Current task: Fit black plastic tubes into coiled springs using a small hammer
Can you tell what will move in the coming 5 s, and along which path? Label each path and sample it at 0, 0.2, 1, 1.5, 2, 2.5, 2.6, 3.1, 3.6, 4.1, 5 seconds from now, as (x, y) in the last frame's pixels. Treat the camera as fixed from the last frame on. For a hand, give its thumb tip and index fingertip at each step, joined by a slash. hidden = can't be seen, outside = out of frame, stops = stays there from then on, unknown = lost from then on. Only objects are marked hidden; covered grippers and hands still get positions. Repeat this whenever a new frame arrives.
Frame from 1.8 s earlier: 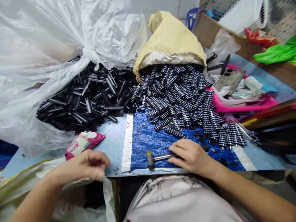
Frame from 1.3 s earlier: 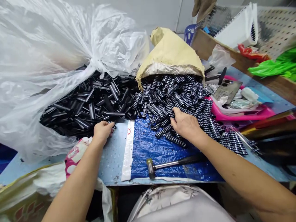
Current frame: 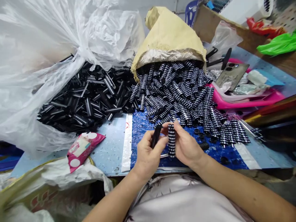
small hammer: (167, 155) (167, 155) (167, 155) (172, 155) (157, 146) (168, 151) (170, 152) (174, 150) stops
black plastic tube: (156, 136) (154, 138) (156, 145) (136, 143) (129, 151) (120, 161) (92, 196) hidden hidden hidden hidden
black and silver coiled spring: (172, 140) (163, 138) (160, 146) (134, 147) (127, 155) (118, 165) (91, 203) hidden hidden hidden hidden
black plastic tube: hidden hidden hidden hidden hidden hidden hidden hidden (129, 130) (125, 143) (157, 136)
black and silver coiled spring: hidden hidden hidden hidden hidden hidden hidden hidden (154, 103) (163, 104) (163, 133)
left hand: (166, 137)/(163, 136) (169, 139)/(165, 139) (159, 139)/(161, 140) (141, 144)/(140, 141) (145, 150)/(137, 148) (125, 167)/(118, 162) (107, 193)/(104, 181) (115, 112)/(118, 112) (128, 131)/(126, 130) (128, 134)/(126, 133) (170, 138)/(166, 136)
right hand: (174, 120)/(163, 127) (169, 134)/(160, 120) (159, 160)/(165, 136) (168, 154)/(165, 152) (153, 149)/(147, 146) (162, 155)/(158, 151) (165, 153)/(162, 151) (162, 121)/(162, 118) (160, 109)/(160, 105) (167, 109)/(165, 103) (167, 132)/(159, 120)

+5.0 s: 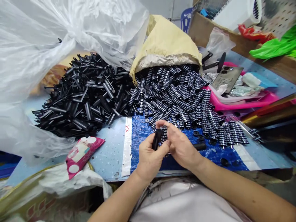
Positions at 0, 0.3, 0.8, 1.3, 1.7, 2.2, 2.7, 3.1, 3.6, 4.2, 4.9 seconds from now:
small hammer: (180, 150) (180, 150) (180, 150) (174, 149) (163, 153) (172, 157) (175, 157) stops
black plastic tube: (157, 139) (153, 144) (155, 146) (137, 147) (128, 160) (112, 184) hidden hidden hidden hidden hidden
black and silver coiled spring: (163, 136) (160, 147) (158, 152) (136, 150) (127, 163) (111, 188) hidden hidden hidden hidden hidden
black plastic tube: hidden hidden hidden hidden hidden hidden (112, 119) (112, 117) (131, 137) (149, 144) (155, 149)
black and silver coiled spring: hidden hidden hidden hidden hidden hidden (154, 123) (151, 122) (169, 148) (157, 143) (160, 152)
left hand: (170, 141)/(166, 139) (157, 141)/(160, 145) (161, 144)/(161, 141) (141, 151)/(139, 147) (143, 152)/(136, 150) (116, 183)/(115, 176) (114, 121)/(113, 122) (112, 124)/(114, 125) (135, 139)/(132, 136) (165, 145)/(160, 143) (160, 146)/(159, 142)
right hand: (167, 135)/(159, 123) (162, 165)/(165, 133) (157, 162)/(159, 138) (171, 152)/(166, 149) (158, 156)/(151, 151) (167, 162)/(165, 157) (156, 125)/(158, 128) (152, 123)/(150, 125) (164, 132)/(158, 139) (161, 159)/(158, 123) (158, 170)/(162, 139)

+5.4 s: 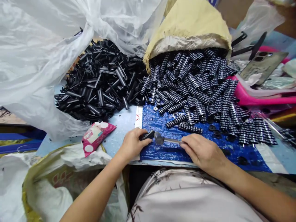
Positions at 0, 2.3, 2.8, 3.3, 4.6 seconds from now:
black plastic tube: hidden hidden hidden (157, 136) (163, 146)
black and silver coiled spring: hidden hidden (217, 133) (202, 138) (169, 142)
right hand: (184, 145)/(180, 143) (263, 112)/(264, 116) (217, 117)/(219, 127) (206, 115)/(186, 123) (171, 164)/(178, 128)

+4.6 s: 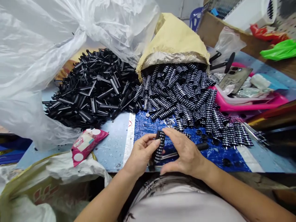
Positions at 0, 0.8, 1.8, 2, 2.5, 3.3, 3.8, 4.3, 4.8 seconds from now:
small hammer: (175, 154) (175, 154) (174, 144) (169, 144) (164, 162) (177, 153) stops
black plastic tube: (154, 151) (153, 139) (139, 143) (140, 145) (140, 143) hidden hidden hidden hidden
black and silver coiled spring: (160, 147) (158, 145) (138, 146) (138, 148) (139, 147) hidden hidden hidden hidden
black plastic tube: hidden hidden hidden hidden hidden hidden (130, 142) (152, 139) (156, 141)
black and silver coiled spring: hidden hidden hidden hidden hidden (160, 114) (170, 127) (177, 141) (163, 140)
left hand: (160, 140)/(159, 136) (156, 138)/(157, 135) (144, 147)/(142, 143) (147, 148)/(143, 146) (141, 151)/(136, 149) (113, 108)/(114, 111) (133, 132)/(132, 134) (159, 137)/(159, 140) (166, 141)/(163, 145)
right hand: (162, 169)/(167, 133) (157, 158)/(162, 139) (174, 148)/(168, 144) (167, 144)/(161, 137) (163, 162)/(157, 157) (168, 113)/(167, 116) (169, 128)/(170, 125) (179, 122)/(167, 127) (163, 161)/(170, 128)

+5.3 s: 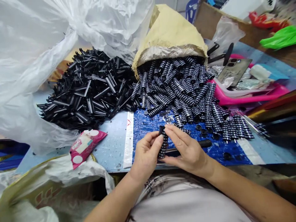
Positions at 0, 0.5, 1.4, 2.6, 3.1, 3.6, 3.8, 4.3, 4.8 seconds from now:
black plastic tube: (160, 139) (139, 138) (121, 159) hidden hidden hidden hidden hidden hidden
black and silver coiled spring: (163, 144) (137, 141) (119, 162) hidden hidden hidden hidden hidden hidden
black plastic tube: hidden hidden hidden (107, 128) (149, 139) (152, 134) (153, 134) (158, 142) (138, 137)
black and silver coiled spring: hidden hidden hidden (170, 125) (175, 136) (161, 136) (164, 138) (163, 143) (136, 140)
left hand: (164, 136)/(164, 134) (143, 140)/(142, 136) (124, 166)/(122, 160) (105, 125)/(109, 128) (153, 131)/(153, 133) (167, 134)/(163, 134) (154, 127)/(160, 136) (162, 134)/(163, 133) (145, 139)/(142, 136)
right hand: (162, 154)/(167, 131) (174, 148)/(170, 145) (168, 153)/(165, 149) (168, 120)/(164, 117) (174, 119)/(163, 124) (162, 156)/(166, 118) (162, 156)/(170, 122) (162, 159)/(168, 130) (172, 148)/(170, 146)

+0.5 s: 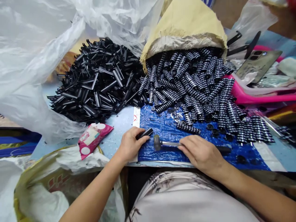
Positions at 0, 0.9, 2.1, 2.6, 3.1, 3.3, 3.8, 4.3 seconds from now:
small hammer: (186, 146) (181, 148) (187, 147) stops
black plastic tube: (145, 134) (127, 154) hidden hidden hidden hidden hidden hidden
black and silver coiled spring: (143, 137) (125, 157) hidden hidden hidden hidden hidden hidden
black plastic tube: hidden hidden (114, 123) (157, 135) (161, 130) (161, 131) (167, 140) (144, 133)
black and silver coiled spring: hidden hidden (179, 123) (185, 134) (170, 133) (173, 136) (173, 141) (143, 136)
left hand: (149, 137)/(148, 132) (130, 161)/(128, 155) (112, 119)/(115, 122) (161, 128)/(161, 130) (178, 132)/(172, 131) (163, 124)/(168, 134) (172, 131)/(172, 130) (151, 135)/(149, 132)
right hand: (182, 146)/(178, 144) (175, 151)/(172, 147) (178, 117)/(172, 113) (186, 116)/(171, 121) (170, 154)/(178, 115) (170, 154)/(182, 119) (170, 157)/(180, 127) (179, 146)/(177, 144)

